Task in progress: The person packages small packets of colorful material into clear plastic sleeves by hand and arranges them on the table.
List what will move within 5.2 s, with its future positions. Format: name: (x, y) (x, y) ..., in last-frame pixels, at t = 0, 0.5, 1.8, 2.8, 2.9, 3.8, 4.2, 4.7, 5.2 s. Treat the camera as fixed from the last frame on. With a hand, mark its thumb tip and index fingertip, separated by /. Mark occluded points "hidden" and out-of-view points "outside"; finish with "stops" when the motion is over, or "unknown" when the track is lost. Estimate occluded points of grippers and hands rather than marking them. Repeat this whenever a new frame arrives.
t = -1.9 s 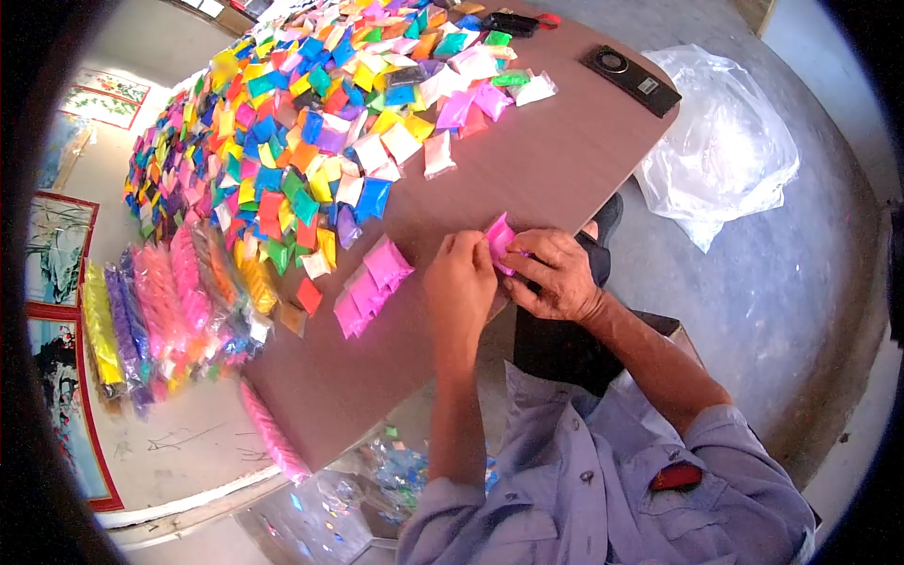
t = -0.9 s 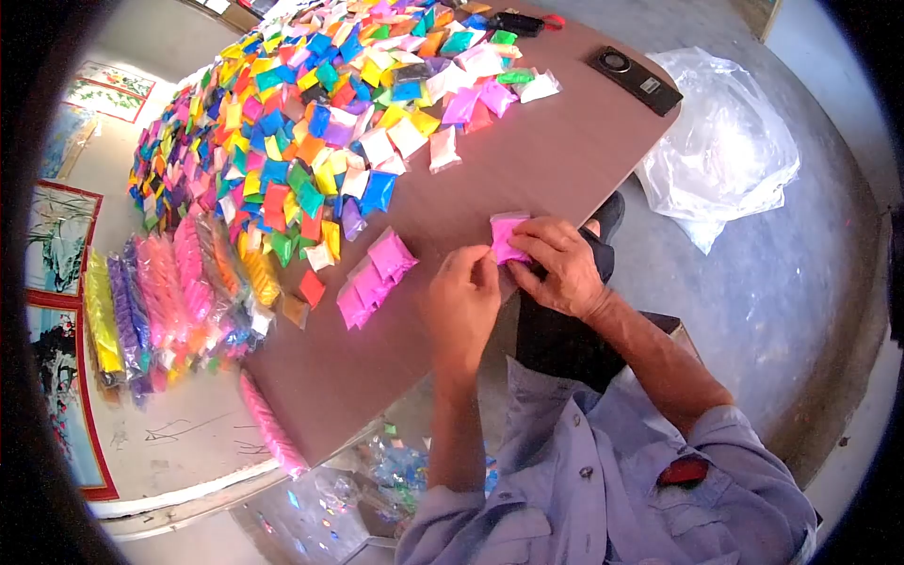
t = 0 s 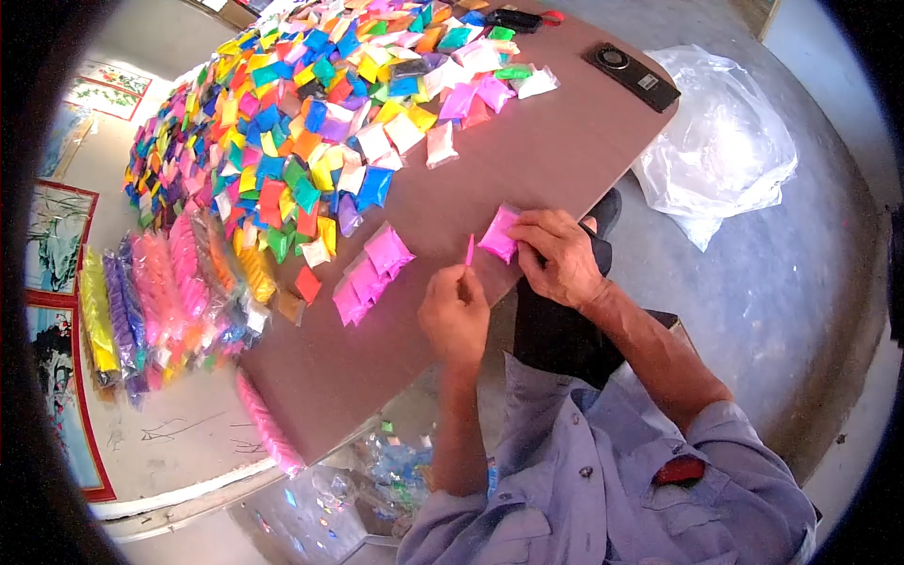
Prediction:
pink clay packet: (501, 234) (500, 235) (496, 230) (501, 236) (496, 242) (544, 244) (535, 248) stops
thin pink plastic tool: (469, 254) (487, 262) (437, 279) (320, 363) (319, 362) (522, 267) (504, 233) (521, 225) (500, 241)
left hand: (473, 271)/(466, 271) (477, 273)/(471, 272) (442, 299)/(437, 297) (324, 372)/(323, 374) (324, 372)/(323, 373) (518, 280)/(512, 276) (498, 248)/(494, 245) (512, 241)/(505, 240) (522, 267)/(516, 267)
right hand: (526, 250)/(518, 232) (526, 242)/(517, 231) (520, 243)/(515, 231) (496, 267)/(491, 229) (493, 271)/(484, 236) (556, 257)/(550, 261) (553, 247)/(549, 258) stops

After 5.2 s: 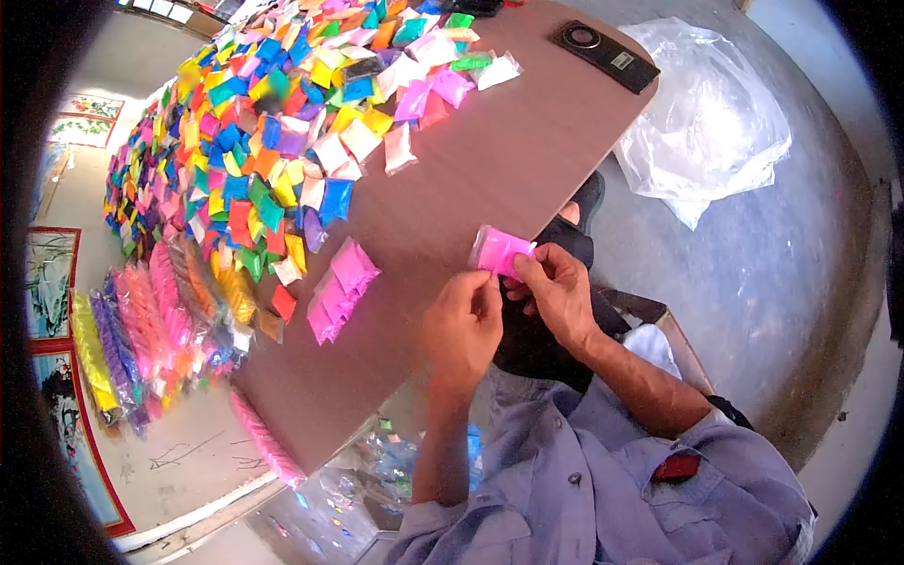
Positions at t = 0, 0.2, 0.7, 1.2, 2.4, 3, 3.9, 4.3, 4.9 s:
pink clay packet: (503, 253) (503, 252) (504, 252) (503, 256) (357, 350) stops
thin pink plastic tool: (463, 252) (456, 259) (482, 277) (477, 248) (307, 385) (307, 384) (308, 384) (308, 382) (314, 390)
pink clay packet: (412, 100) (412, 100) (412, 100) (412, 100) (412, 100) (412, 100) (413, 101) (432, 126) (448, 258)
left hand: (488, 280)/(481, 280) (452, 278)/(447, 277) (479, 288)/(471, 288) (470, 262)/(465, 262) (311, 396)/(310, 397) (310, 396)/(309, 395) (309, 393)/(312, 398) (313, 392)/(309, 393) (431, 273)/(419, 259)
right hand: (518, 257)/(520, 269) (518, 256)/(519, 270) (521, 257)/(520, 271) (517, 261)/(518, 275) (377, 368)/(362, 363) (378, 370)/(357, 363) (401, 104)/(434, 106) (422, 144)/(442, 136) (456, 272)/(447, 253)

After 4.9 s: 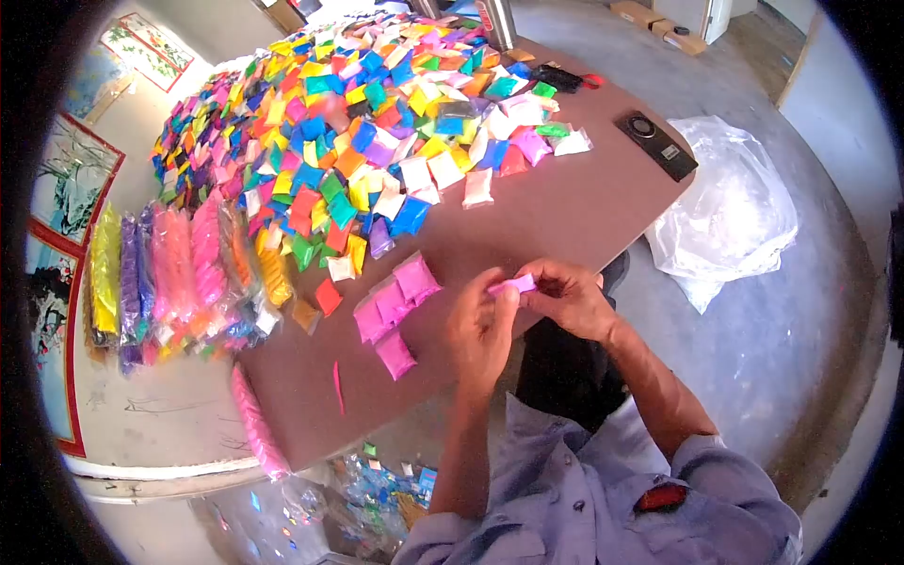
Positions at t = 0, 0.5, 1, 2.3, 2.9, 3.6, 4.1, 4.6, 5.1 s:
pink clay packet: (511, 287) (515, 286) (511, 286) (516, 284) (516, 284) (521, 273) (520, 273) (520, 268) (518, 275)
left hand: (507, 290)/(495, 278) (514, 275)/(514, 273) (498, 276)/(501, 276) (511, 275)/(511, 276) (520, 276)/(519, 268) (529, 277)/(526, 272) (525, 273)/(521, 266) (529, 275)/(519, 263) (517, 270)/(512, 260)
right hand: (522, 296)/(516, 280) (528, 267)/(522, 264) (522, 268)/(521, 268) (524, 267)/(522, 265) (525, 266)/(521, 267) (531, 255)/(526, 256) (531, 254)/(526, 256) (534, 250)/(527, 250) (529, 257)/(524, 257)

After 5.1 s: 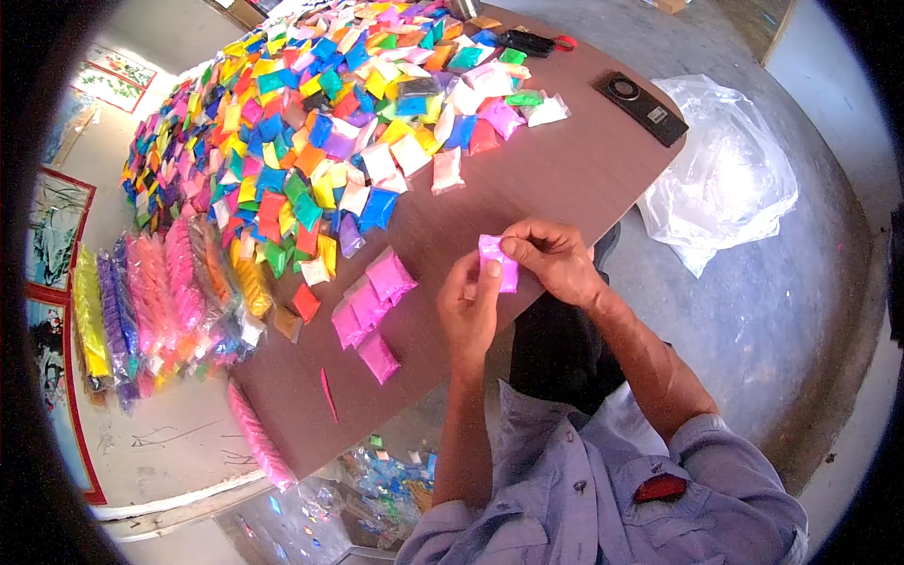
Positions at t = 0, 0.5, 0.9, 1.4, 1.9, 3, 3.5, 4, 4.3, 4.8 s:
pink clay packet: (497, 264) (498, 275) (500, 277) (495, 284) (492, 284) (496, 282) (491, 270) (488, 260) (492, 254) (487, 248)
right hand: (506, 246)/(501, 246) (503, 257)/(499, 256) (503, 258)/(500, 257) (500, 269)/(499, 267) (501, 272)/(500, 267) (503, 262)/(503, 260) (505, 257)/(501, 252) (503, 258)/(496, 253) (505, 253)/(499, 244) (508, 262)/(496, 243)

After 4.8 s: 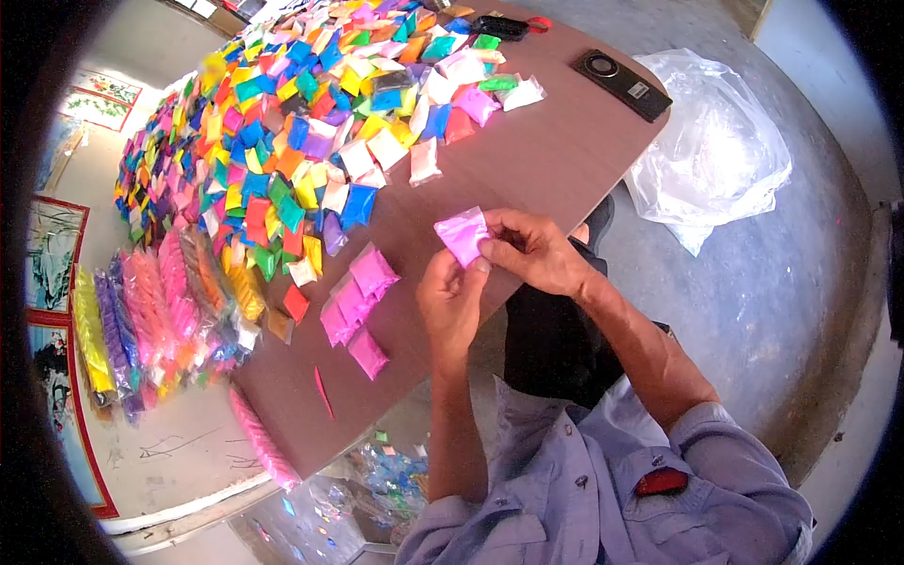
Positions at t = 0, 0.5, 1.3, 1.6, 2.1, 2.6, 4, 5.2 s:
pink clay packet: (463, 237) (468, 243) (475, 259) (480, 265) (483, 268) (478, 267) (476, 265) (478, 273)
left hand: (482, 263)/(472, 243) (473, 258)/(469, 246) (465, 259)/(463, 253) (466, 255)/(463, 250) (463, 257)/(463, 253) (459, 256)/(458, 250) (445, 253)/(450, 252) (468, 260)/(456, 244)
right hand: (484, 250)/(471, 231) (483, 252)/(472, 240) (481, 249)/(475, 245) stops

